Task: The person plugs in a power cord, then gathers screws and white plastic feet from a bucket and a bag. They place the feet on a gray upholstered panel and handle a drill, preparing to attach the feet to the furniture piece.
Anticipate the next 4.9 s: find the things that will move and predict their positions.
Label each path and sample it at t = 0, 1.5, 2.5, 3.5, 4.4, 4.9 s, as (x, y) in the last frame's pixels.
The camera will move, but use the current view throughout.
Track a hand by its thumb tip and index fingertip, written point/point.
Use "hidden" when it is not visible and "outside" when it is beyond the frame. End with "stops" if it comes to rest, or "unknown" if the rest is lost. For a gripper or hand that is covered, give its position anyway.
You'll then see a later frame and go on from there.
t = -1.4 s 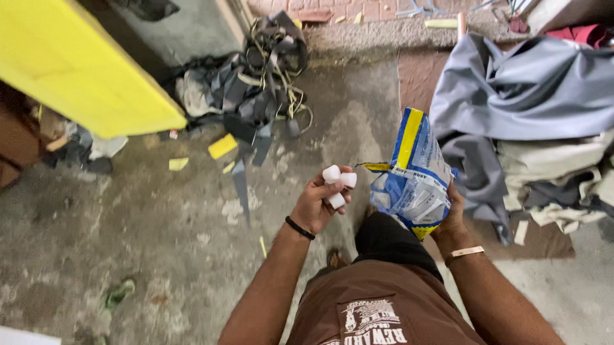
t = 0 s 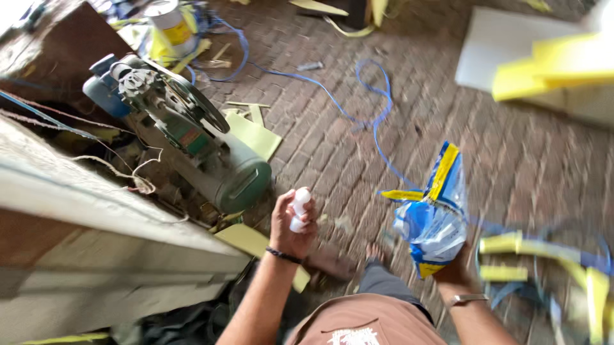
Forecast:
blue and yellow plastic bag: (435, 216) outside outside outside stops
bunch of white plastic feet: (300, 210) outside outside hidden hidden hidden
left hand: (290, 189)/(302, 189) outside outside outside outside outside
right hand: (462, 217)/(431, 205) outside outside outside outside outside

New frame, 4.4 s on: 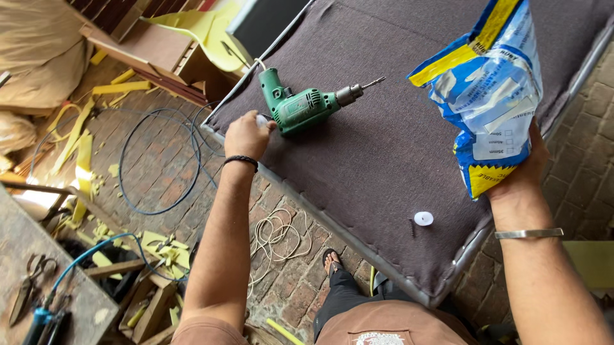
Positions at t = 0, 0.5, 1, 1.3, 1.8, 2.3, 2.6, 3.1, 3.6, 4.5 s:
blue and yellow plastic bag: (491, 96) (509, 96) (496, 94) (486, 105) (480, 136) (468, 133) (463, 134) (442, 152) (467, 153) (196, 267)
white plastic foot: (262, 121) (254, 134) stops
left hand: (276, 119)/(261, 116) (408, 98)/(401, 97) (423, 102)/(428, 73) (427, 108)/(441, 104) (458, 146)/(456, 143) (445, 140)/(449, 135) (441, 142)/(445, 137) (416, 160)/(419, 147) (344, 162)/(344, 148) (201, 295)/(191, 287)
right hand: (535, 112)/(501, 101) (552, 121)/(515, 99) (549, 121)/(506, 102) (537, 116)/(488, 107) (509, 120)/(467, 123) (498, 118)/(459, 119) (498, 116)/(459, 117) (478, 126)/(427, 126) (510, 179)/(472, 153) (236, 288)/(237, 283)

